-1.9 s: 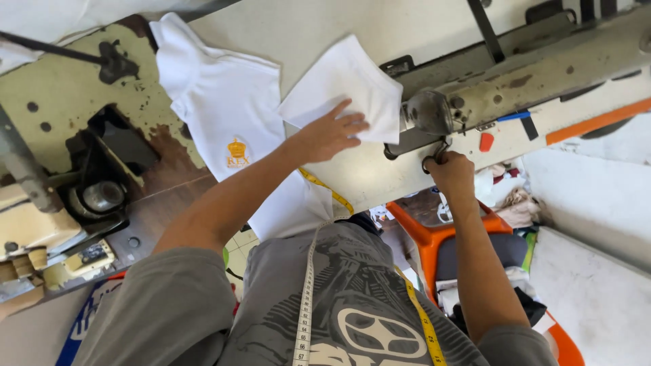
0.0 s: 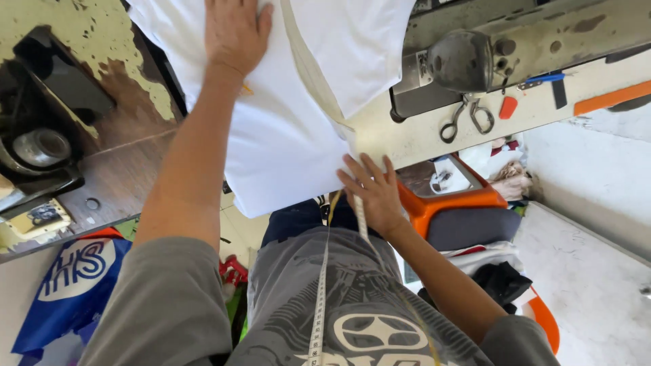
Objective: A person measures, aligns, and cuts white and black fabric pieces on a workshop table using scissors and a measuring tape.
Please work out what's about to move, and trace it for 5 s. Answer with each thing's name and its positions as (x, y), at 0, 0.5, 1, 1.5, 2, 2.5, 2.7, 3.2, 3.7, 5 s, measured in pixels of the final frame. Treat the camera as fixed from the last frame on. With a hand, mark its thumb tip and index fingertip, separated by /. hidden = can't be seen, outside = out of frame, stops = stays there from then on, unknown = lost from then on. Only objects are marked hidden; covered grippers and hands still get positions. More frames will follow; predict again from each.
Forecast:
white shirt with gold crown logo: (270, 107) (276, 118) (260, 100) (257, 88) stops
white sleeve piece: (351, 46) (354, 22) (364, 34) (371, 40) (367, 43) (355, 44) (353, 40) (354, 42) (354, 43) (347, 55)
right hand: (346, 189)/(336, 173) (326, 82)/(320, 65) (297, 35)/(297, 7) (292, 20)/outside (292, 26)/outside (296, 69)/(302, 60) (296, 66)/(303, 59) (297, 67)/(304, 61) (302, 72)/(306, 71) (335, 123)/(339, 121)

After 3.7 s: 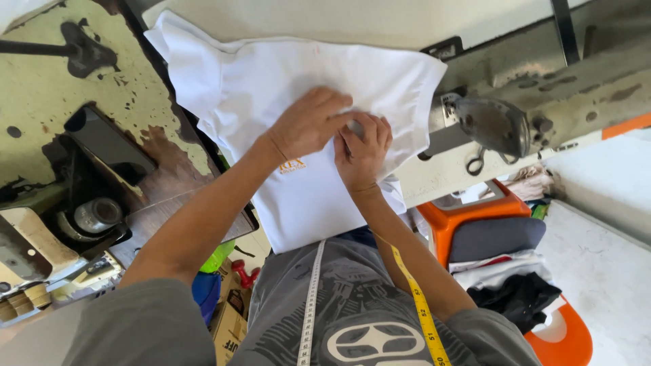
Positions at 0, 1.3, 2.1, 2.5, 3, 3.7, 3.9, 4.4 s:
white sleeve piece: (381, 89) (374, 100) (372, 116) (375, 100) (368, 62) (376, 68) (379, 65) (370, 69)
left hand: (344, 115)/(352, 103) (367, 166)/(373, 162) (373, 165)/(368, 166) (354, 155)/(353, 151) (282, 45)/(281, 27) (276, 9)/(290, 2) (279, 16)/(301, 7) (286, 16)/(302, 14)
right hand: (335, 130)/(339, 127) (367, 170)/(371, 169) (391, 166)/(402, 167) (358, 174)/(367, 151) (340, 119)/(343, 103) (306, 72)/(313, 51) (307, 71)/(313, 49) (318, 102)/(317, 88)

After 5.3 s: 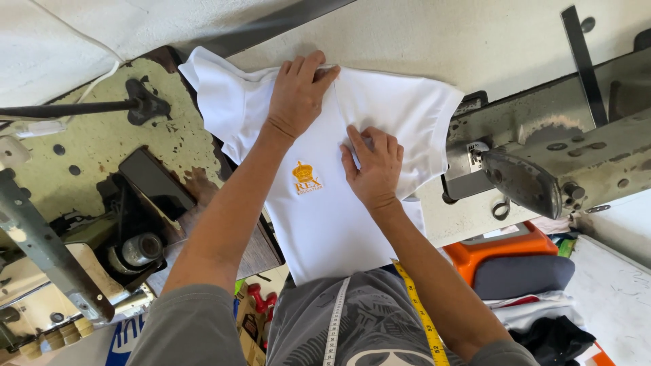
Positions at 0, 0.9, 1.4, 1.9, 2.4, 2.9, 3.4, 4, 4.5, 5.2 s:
white sleeve piece: (399, 120) (394, 123) (394, 124) (392, 130) (389, 130) (390, 139) (391, 147) (379, 145) (381, 140) (388, 137)
red tailor's chalk: (564, 199) (564, 199) (564, 199) (564, 199) (564, 199) (564, 199) (564, 199) (564, 199) (564, 199) (564, 182)
left hand: (316, 75)/(335, 69) (344, 131)/(352, 130) (357, 146)/(359, 144) (361, 162)/(362, 165) (381, 191)/(387, 186) (381, 193)/(385, 188) (377, 194)/(386, 186) (385, 210)/(395, 192) (390, 212)/(406, 192) (388, 211)/(409, 190)
right hand: (345, 145)/(349, 130) (353, 171)/(362, 161) (362, 166)/(360, 170) (373, 191)/(382, 186) (380, 188)/(382, 191) (401, 190)/(417, 192) (408, 194)/(420, 188) (406, 181)/(422, 177) (405, 182)/(422, 177) (558, 184)/(570, 186)

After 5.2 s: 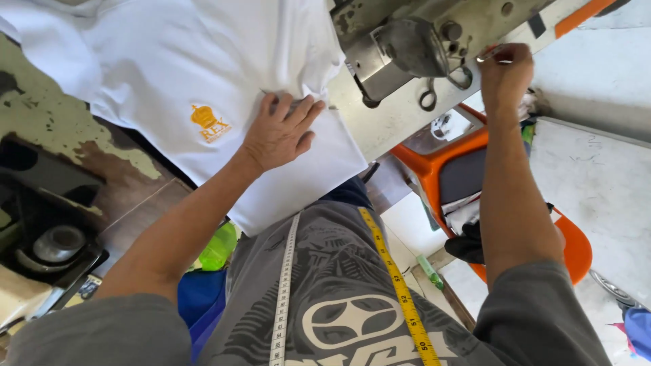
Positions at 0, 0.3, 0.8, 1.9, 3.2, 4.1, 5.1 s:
white shirt with gold crown logo: (224, 112) (224, 112) (224, 112) (224, 112) (235, 112) (234, 117) (239, 89)
white sleeve piece: (280, 46) (280, 46) (280, 46) (365, 5) (351, 10) stops
red tailor's chalk: (490, 52) (367, 113) (337, 113) (396, 104) stops
left hand: (313, 133)/(324, 102) (316, 132)/(326, 104) (317, 133)/(325, 104) (350, 2)/outside (332, 124)/(333, 123) (340, 119)/(336, 119) outside
right hand: (488, 57)/(499, 55) (371, 114)/(371, 112) (334, 113)/(340, 119) (394, 112)/(401, 98) (342, 126)/(345, 125) (345, 123)/(351, 121) (288, 11)/(297, 11)

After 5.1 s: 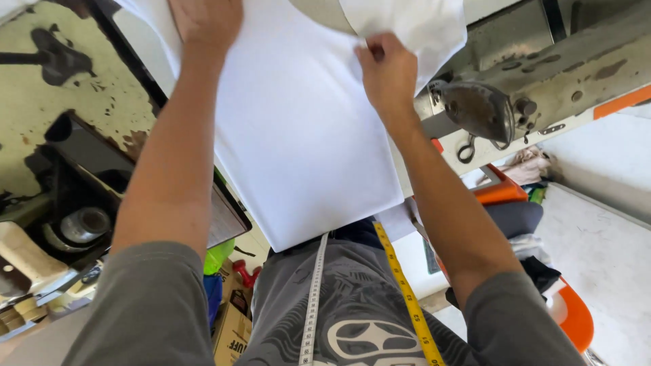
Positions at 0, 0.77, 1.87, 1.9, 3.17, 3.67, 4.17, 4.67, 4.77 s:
white shirt with gold crown logo: (290, 107) (311, 122) (310, 141) (311, 142) (287, 115) stops
black fabric piece: (539, 274) (539, 274) (539, 274) (539, 274) (539, 274) (539, 274) (542, 313) (530, 318) (536, 326)
left hand: outside/(219, 0) (294, 47)/(281, 36) (295, 261)/(297, 262) (296, 262)/(298, 262) (325, 260)/(316, 249) (320, 252)/(315, 240) (297, 256)/(294, 244) (391, 274)/(391, 259) (393, 267)/(397, 254)
right hand: (359, 49)/(367, 51) (395, 189)/(396, 190) (399, 212)/(405, 206) (399, 214)/(405, 208) (427, 213)/(428, 201) (455, 260)/(450, 256) (519, 301)/(543, 306) (530, 308)/(546, 303) (529, 298)/(538, 288)

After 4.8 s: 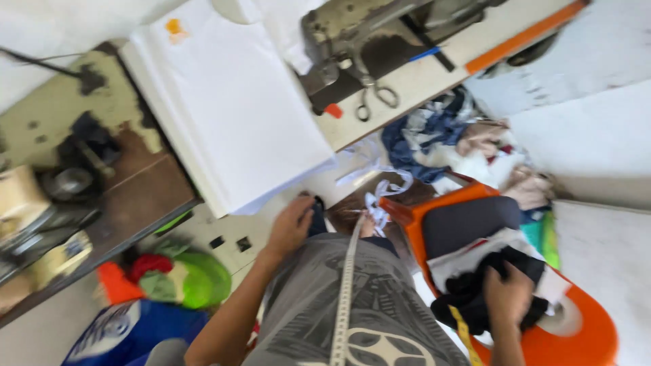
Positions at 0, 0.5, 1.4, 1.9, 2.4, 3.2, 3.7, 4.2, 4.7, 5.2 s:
white shirt with gold crown logo: (229, 102) (229, 102) (229, 102) (229, 102) (229, 102) (220, 110) (226, 117) (229, 119) (217, 99) (228, 101)
white sleeve piece: (285, 25) (285, 25) (285, 25) (285, 25) (291, 10) outside stops
blue seam ripper: (424, 54) (424, 54) (424, 54) (420, 35) (402, 83) (259, 53) hidden hidden hidden hidden
black fabric piece: (490, 289) (438, 217) stops
left hand: (308, 213)/(312, 202) (255, 141)/(239, 118) (245, 122)/(238, 102) (259, 33)/(258, 14) unknown
right hand: (491, 271)/(504, 262) (425, 83)/(426, 77) (416, 65)/(419, 66) (414, 50)/(411, 43) (394, 82)/(392, 83) (252, 53)/(250, 57) (258, 58)/(254, 59) (257, 59)/(254, 58) (257, 55)/(255, 56) (259, 109)/(261, 94)

